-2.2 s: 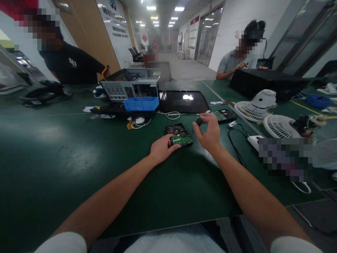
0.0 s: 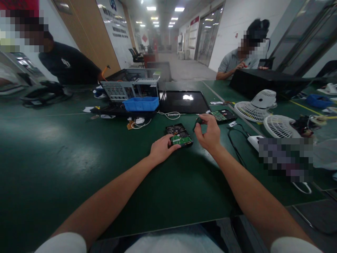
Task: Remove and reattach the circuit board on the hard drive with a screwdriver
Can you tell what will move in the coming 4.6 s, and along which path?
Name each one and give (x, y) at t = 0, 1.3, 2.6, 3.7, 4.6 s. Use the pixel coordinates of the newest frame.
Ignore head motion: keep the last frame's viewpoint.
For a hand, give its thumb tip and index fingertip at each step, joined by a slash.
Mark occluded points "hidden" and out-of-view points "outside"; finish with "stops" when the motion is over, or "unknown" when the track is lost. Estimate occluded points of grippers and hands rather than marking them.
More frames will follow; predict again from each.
black hard drive: (179, 135) (178, 135) (176, 137) (171, 147) (165, 129)
green circuit board: (181, 141) (181, 141) (173, 147) (166, 145) (163, 121)
dark-handled screwdriver: (198, 122) hidden (200, 134) hidden hidden
left hand: (179, 145)/(173, 136) (181, 145)/(172, 134) (178, 150)/(169, 126) (154, 132)/(152, 130) (154, 124)/(170, 123)

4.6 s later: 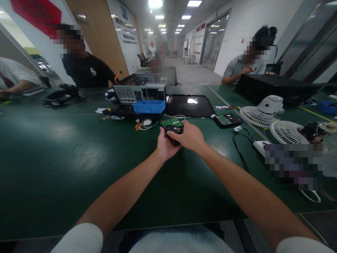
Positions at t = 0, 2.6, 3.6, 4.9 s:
black hard drive: (173, 130) (85, 131) (185, 151) (184, 153)
green circuit board: (172, 123) (107, 140) (107, 140) (110, 139)
dark-handled screwdriver: hidden (198, 144) (213, 141) (210, 141)
left hand: (162, 125)/(178, 125) (72, 115)/(92, 122) (196, 152)/(189, 136) (106, 141)/(103, 138)
right hand: (168, 132)/(182, 126) (195, 130)/(194, 129) (207, 130)/(206, 127) (206, 129)/(205, 126)

